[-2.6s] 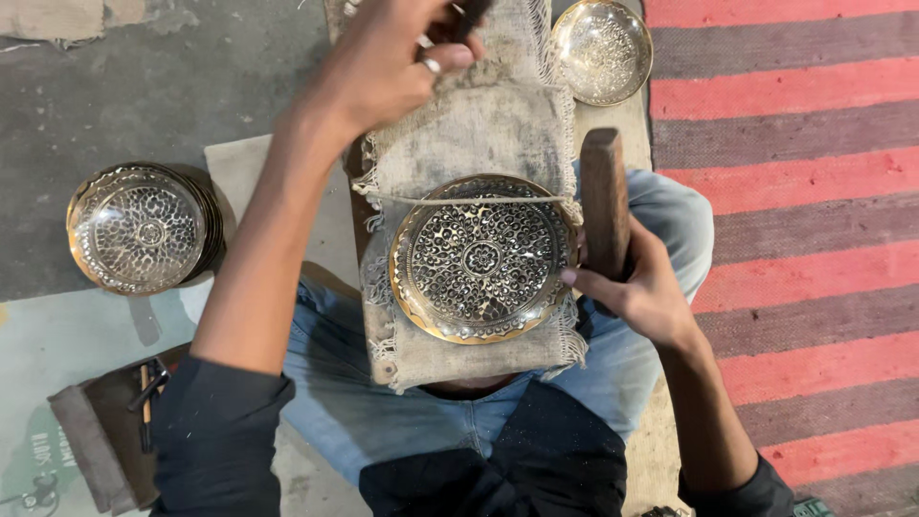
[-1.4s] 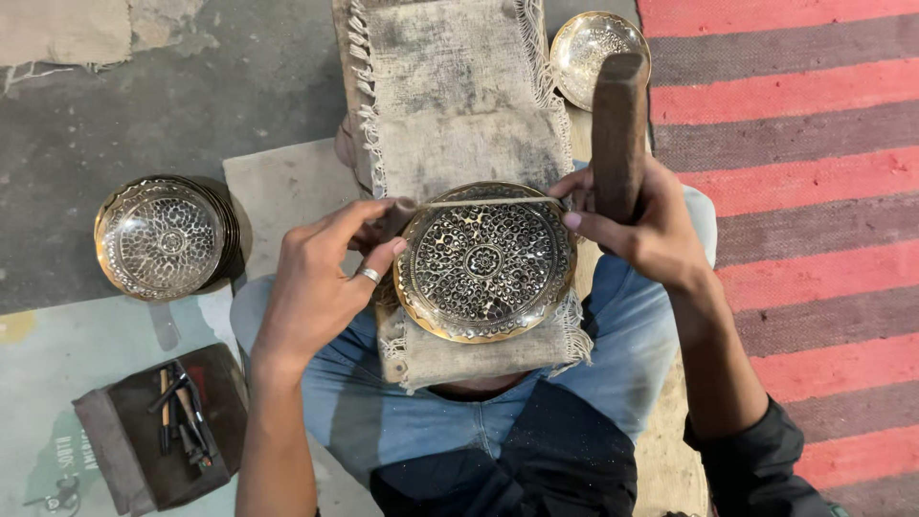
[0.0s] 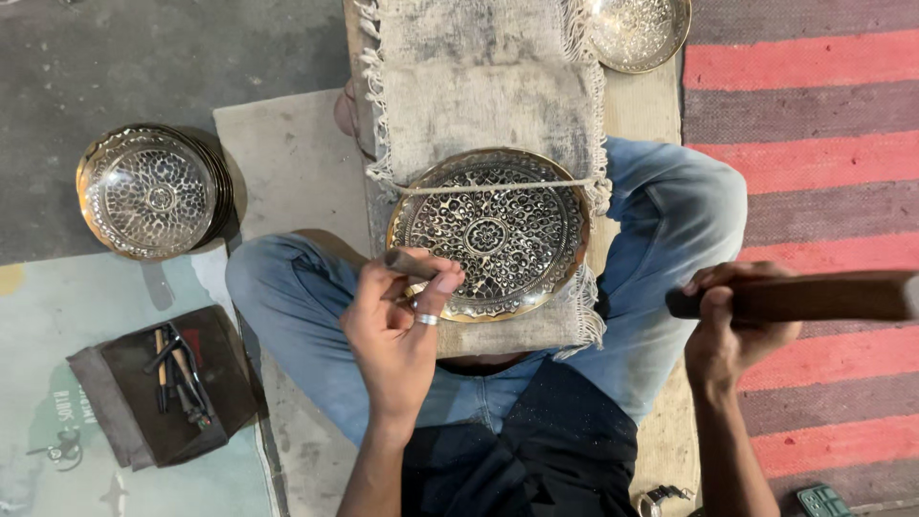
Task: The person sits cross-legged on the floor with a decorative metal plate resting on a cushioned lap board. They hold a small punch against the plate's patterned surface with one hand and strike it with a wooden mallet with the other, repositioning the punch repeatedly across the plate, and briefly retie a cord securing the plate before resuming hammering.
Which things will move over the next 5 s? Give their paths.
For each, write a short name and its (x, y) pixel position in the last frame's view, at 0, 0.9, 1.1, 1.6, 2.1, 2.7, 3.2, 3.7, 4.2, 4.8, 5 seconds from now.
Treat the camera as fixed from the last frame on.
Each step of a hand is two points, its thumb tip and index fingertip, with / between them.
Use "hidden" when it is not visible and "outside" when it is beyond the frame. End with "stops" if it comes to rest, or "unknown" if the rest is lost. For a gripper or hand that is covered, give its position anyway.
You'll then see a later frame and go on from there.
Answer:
small metal punch: (416, 269) (448, 279) (447, 279) (448, 287) (447, 279) (436, 278) (442, 283) stops
wooden mallet stick: (797, 299) (578, 206) (569, 193) (551, 227) (580, 178) (557, 188) (554, 229) (670, 116) (551, 225) (539, 200) (535, 200)
left hand: (448, 279)/(425, 262) (452, 283)/(447, 265) (451, 284)/(445, 263) (450, 289)/(451, 269) (449, 286)/(447, 265) (442, 282)/(444, 269) (446, 282)/(446, 270) (462, 295)/(458, 285) (454, 306)/(453, 282) stops
right hand: (718, 279)/(746, 271) (678, 187)/(643, 145) (662, 182)/(617, 130) (660, 208)/(624, 178) (630, 215)/(634, 158) (641, 209)/(640, 166) (651, 202)/(628, 175) (679, 208)/(706, 132) (671, 182)/(625, 151) (652, 204)/(615, 143) (654, 203)/(621, 152)

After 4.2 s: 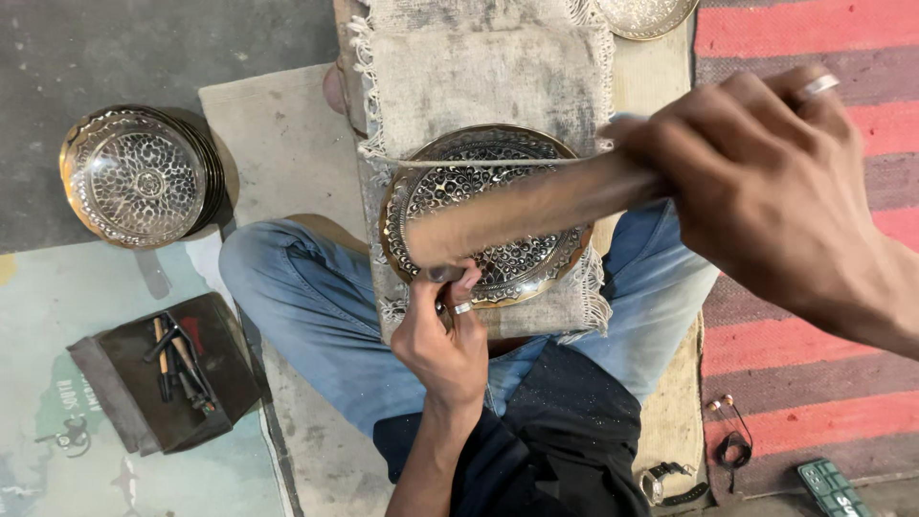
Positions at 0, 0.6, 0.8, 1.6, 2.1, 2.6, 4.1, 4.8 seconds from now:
small metal punch: (449, 273) (450, 268) (449, 267) (450, 267) (450, 261) (487, 248) (494, 250) (492, 254)
wooden mallet stick: (553, 204) (541, 178) (537, 179) (544, 201) (542, 172) (613, 157) (630, 178) (599, 203)
left hand: (455, 288)/(454, 264) (456, 281)/(453, 258) (457, 284)/(454, 260) (453, 289)/(453, 262) (455, 283)/(456, 262) (476, 262)/(488, 234) stops
right hand: (678, 157)/(631, 125) (658, 181)/(620, 117) (659, 179)/(627, 127) (652, 167)/(614, 135) (648, 177)/(630, 130) (698, 182)/(692, 116) (701, 198)/(693, 143) (691, 208)/(670, 168)

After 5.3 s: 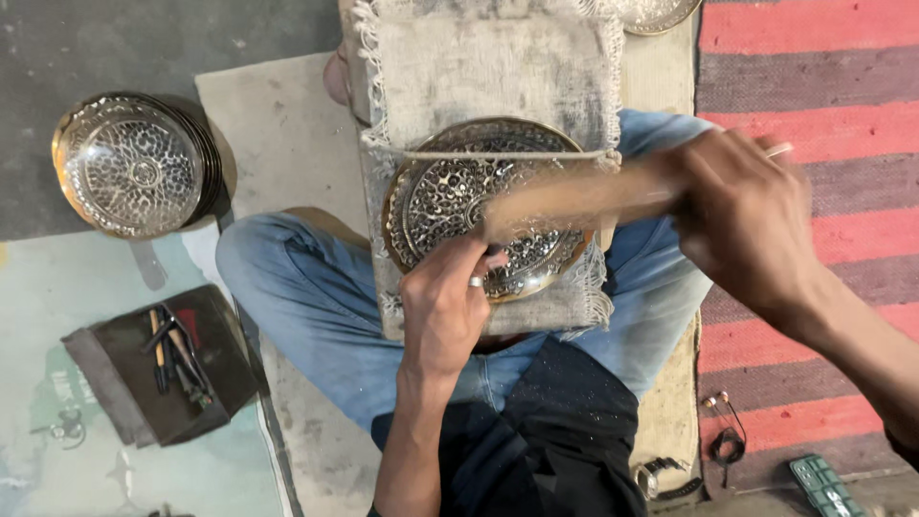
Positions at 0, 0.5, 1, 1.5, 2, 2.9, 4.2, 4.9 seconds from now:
small metal punch: (492, 247) (499, 237) (505, 238) (504, 235) (506, 237) (508, 239) (518, 233) (524, 238)
wooden mallet stick: (596, 197) (639, 163) (600, 194) (738, 117) (625, 173) (677, 127) (826, 119) (819, 114)
left hand: (468, 269)/(490, 224) (496, 246)/(502, 223) (489, 252)/(498, 225) (492, 247)/(507, 222) (488, 251)/(500, 224) (474, 259)/(495, 226) (486, 261)/(521, 215) (492, 260)/(526, 225)
right hand: (692, 206)/(683, 171) (707, 181)/(702, 127) (701, 200)/(686, 164) (688, 167)/(734, 121) (698, 183)/(691, 142) (656, 189)/(687, 148) (708, 225)/(745, 151) (683, 205)/(730, 148)

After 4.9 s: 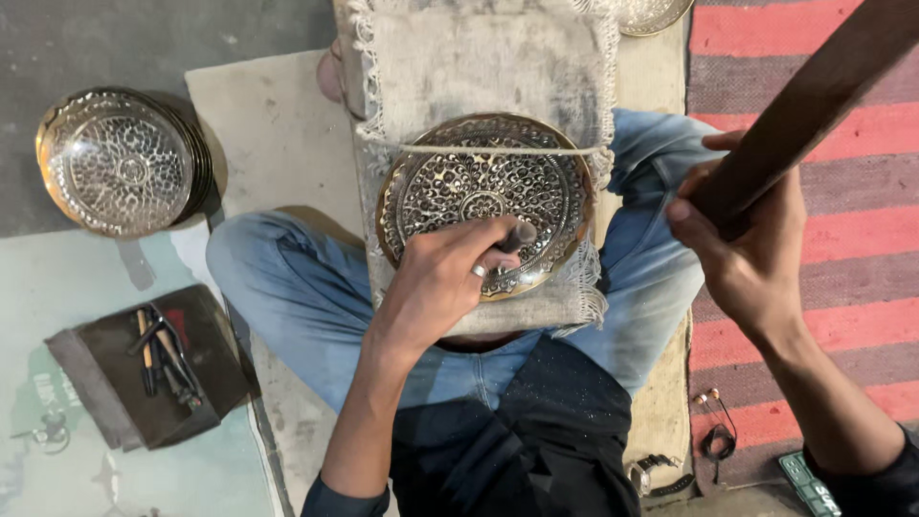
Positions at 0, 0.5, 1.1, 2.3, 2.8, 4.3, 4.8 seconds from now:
small metal punch: (517, 237) (518, 238) (517, 240) (514, 241) (495, 239) stops
wooden mallet stick: (804, 115) (635, 202) (626, 209) (635, 192) (647, 167) (679, 152) (716, 129)
left hand: (485, 260)/(519, 225) (489, 251)/(518, 224) (484, 258)/(517, 227) (479, 255)/(514, 226) (485, 257)/(499, 228) (470, 260)/(498, 222) (476, 257)/(501, 219)
right hand: (673, 205)/(718, 148) (697, 203)/(680, 171) (687, 220)/(667, 180) (673, 217)/(673, 170) (698, 195)/(699, 128) (641, 215)/(672, 170) (651, 212)/(678, 154)

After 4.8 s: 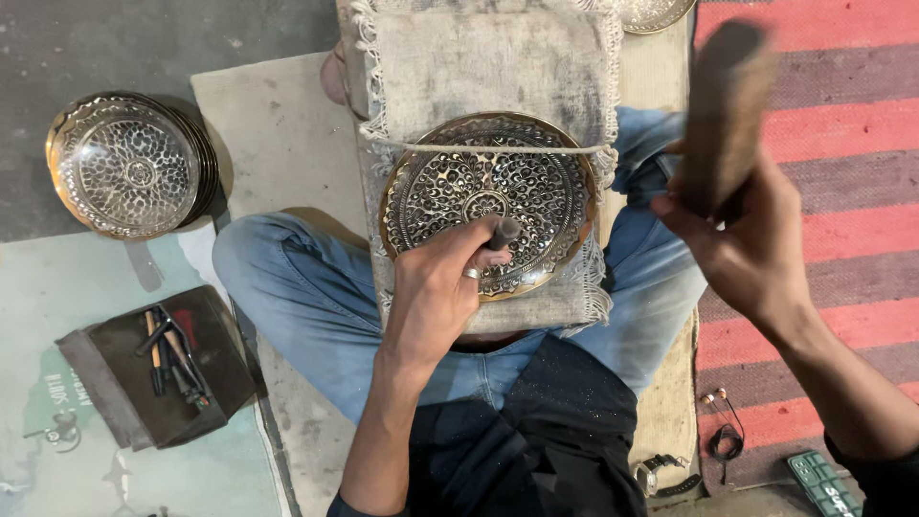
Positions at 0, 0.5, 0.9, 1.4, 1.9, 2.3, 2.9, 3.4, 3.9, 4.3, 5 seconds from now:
small metal punch: (504, 234) (497, 238) (541, 253) (541, 251) (543, 249) (544, 248) (542, 247) (546, 248) (475, 209) (460, 228) (447, 258)
wooden mallet stick: (722, 126) (833, 121) (705, 215) (706, 208) (724, 225) (720, 199) (630, 234) (711, 208) (803, 161) (820, 140) (603, 145)
left hand: (480, 257)/(506, 219) (499, 254)/(513, 226) (494, 261)/(536, 236) (494, 256)/(536, 234) (494, 255)/(535, 233) (491, 257)/(535, 235) (496, 254)/(538, 232) (492, 259)/(537, 234) (470, 239)/(502, 199) (480, 239)/(470, 212) (456, 258)/(451, 241)
right hand: (657, 210)/(684, 152) (700, 198)/(732, 151) (669, 251)/(716, 203) (691, 234)/(725, 202) (676, 234)/(713, 217) (658, 245)/(684, 203) (678, 257)/(673, 222) (656, 249)/(683, 213) (682, 239)/(723, 182) (714, 219)/(744, 176) (709, 116)/(679, 62)

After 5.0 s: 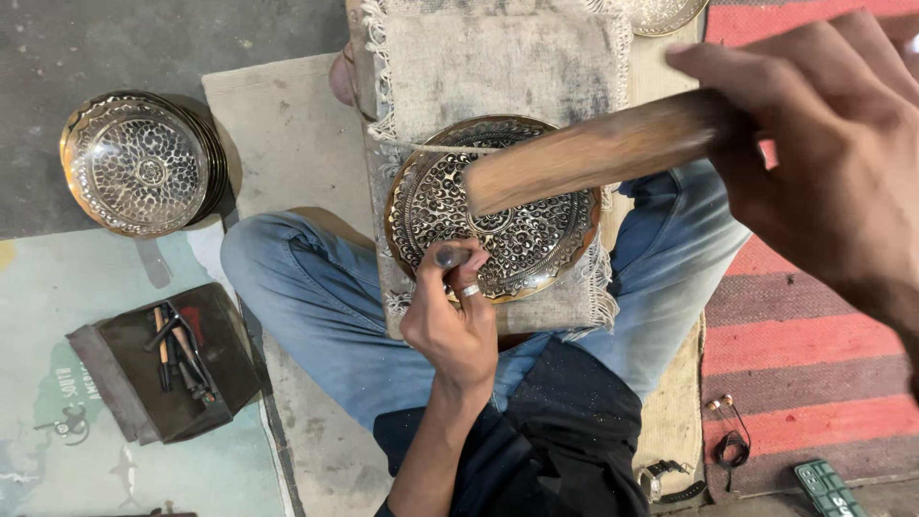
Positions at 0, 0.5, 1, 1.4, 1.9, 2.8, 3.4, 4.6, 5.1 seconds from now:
engraved brass plate: (492, 208) (492, 208) (492, 208) (492, 208) (492, 208) (492, 208) (492, 208) (481, 216) (522, 227)
small metal punch: (452, 258) (453, 257) (453, 257) (452, 257) (451, 255) (447, 252) (270, 182) (348, 178) (191, 155)
wooden mallet stick: (610, 148) (537, 180) (553, 198) (540, 184) (551, 195) (553, 180) (864, 161) hidden hidden
left hand: (460, 259)/(456, 242) (461, 269)/(455, 241) (463, 274)/(448, 243) (462, 271)/(455, 244) (456, 269)/(454, 241) (450, 266)/(451, 246) (278, 147)/(253, 139) (377, 191)/(392, 147) (223, 144)/(201, 118)
right hand: (718, 120)/(688, 65) (645, 145)/(582, 78) (661, 155)/(595, 115) (647, 148)/(597, 102) (657, 150)/(605, 113) (666, 150)/(602, 95) (775, 198)/(805, 189) (575, 218)/(576, 198) (621, 225)/(614, 207)

